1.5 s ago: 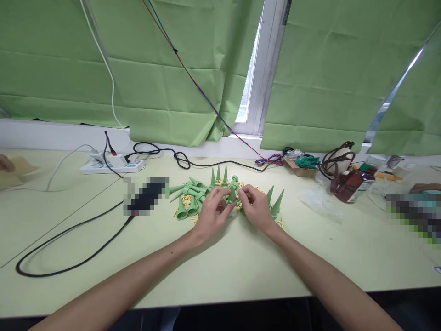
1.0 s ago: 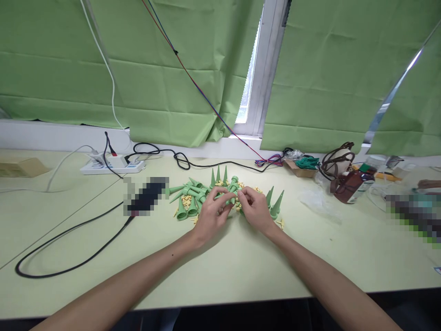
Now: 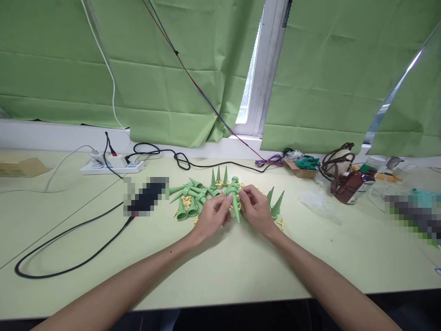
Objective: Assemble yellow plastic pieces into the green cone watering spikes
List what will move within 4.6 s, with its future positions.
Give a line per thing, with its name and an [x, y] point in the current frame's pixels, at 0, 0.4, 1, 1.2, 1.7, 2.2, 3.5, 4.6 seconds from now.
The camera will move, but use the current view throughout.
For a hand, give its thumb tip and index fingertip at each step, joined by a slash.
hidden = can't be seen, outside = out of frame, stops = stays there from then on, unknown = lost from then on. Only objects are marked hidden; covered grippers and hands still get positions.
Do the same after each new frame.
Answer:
left hand: [232, 196]/[230, 217] [238, 202]/[229, 210] [233, 204]/[237, 203] [231, 205]/[237, 202] [233, 199]/[230, 205] [232, 196]/[233, 200] [233, 203]/[235, 200] [229, 193]/[228, 207]
right hand: [241, 192]/[240, 198] [241, 192]/[241, 198] [240, 192]/[241, 202] [239, 192]/[240, 203] [239, 193]/[240, 201] [238, 194]/[238, 200] [238, 192]/[241, 203] [229, 203]/[236, 207]

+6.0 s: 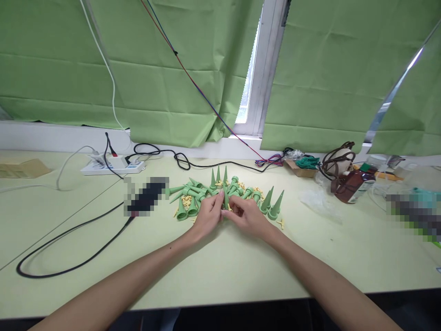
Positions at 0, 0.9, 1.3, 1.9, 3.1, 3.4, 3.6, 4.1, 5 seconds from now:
left hand: [225, 191]/[222, 213] [225, 191]/[224, 211] [231, 194]/[226, 204] [229, 203]/[225, 209] [228, 198]/[226, 191] [227, 197]/[223, 191] [226, 199]/[223, 195] [233, 208]/[232, 209] [228, 203]/[233, 204]
right hand: [224, 212]/[236, 215] [223, 210]/[236, 211] [223, 209]/[235, 208] [238, 194]/[237, 200] [239, 209]/[235, 208] [239, 207]/[235, 209] [239, 205]/[234, 207] [238, 194]/[235, 198] [235, 195]/[231, 200]

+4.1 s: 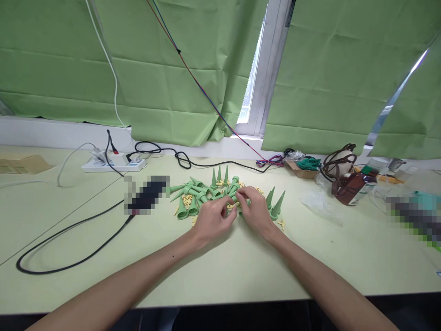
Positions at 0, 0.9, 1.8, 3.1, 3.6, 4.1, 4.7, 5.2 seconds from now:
small green cone piece: hidden hidden [221, 198] [218, 191] [218, 191] [226, 196] [230, 198] [231, 199]
left hand: [234, 208]/[233, 209] [229, 203]/[234, 204] [229, 200]/[225, 187] [226, 191]/[224, 195] [227, 192]/[226, 195] [229, 201]/[232, 196] [231, 200]/[235, 196] [231, 201]/[237, 199]

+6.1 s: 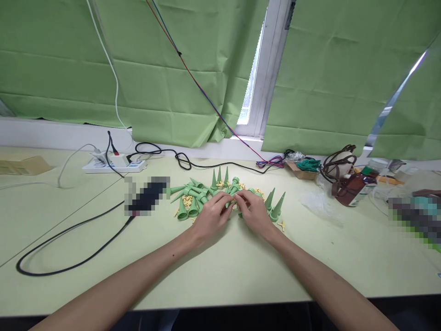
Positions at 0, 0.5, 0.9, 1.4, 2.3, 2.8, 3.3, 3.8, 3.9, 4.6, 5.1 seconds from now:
right hand: [236, 195]/[234, 203] [236, 194]/[238, 206] [236, 193]/[242, 210] [237, 192]/[238, 205] [237, 195]/[240, 205] [237, 193]/[243, 210] [237, 193]/[242, 209] [235, 196]/[234, 202] [235, 196]/[235, 203] [235, 195]/[246, 209] [235, 197]/[233, 203]

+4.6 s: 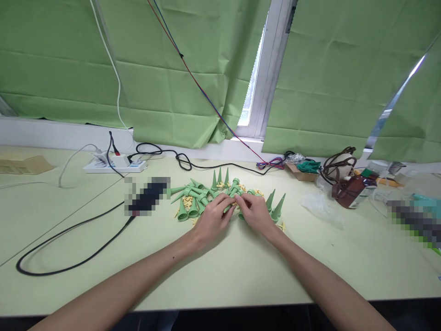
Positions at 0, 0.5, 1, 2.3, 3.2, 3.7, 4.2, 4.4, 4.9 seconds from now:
right hand: [236, 196]/[246, 210] [235, 198]/[233, 204] [235, 196]/[244, 210] [236, 197]/[242, 208] [236, 196]/[239, 206] [236, 196]/[238, 205] [236, 197]/[240, 208] stops

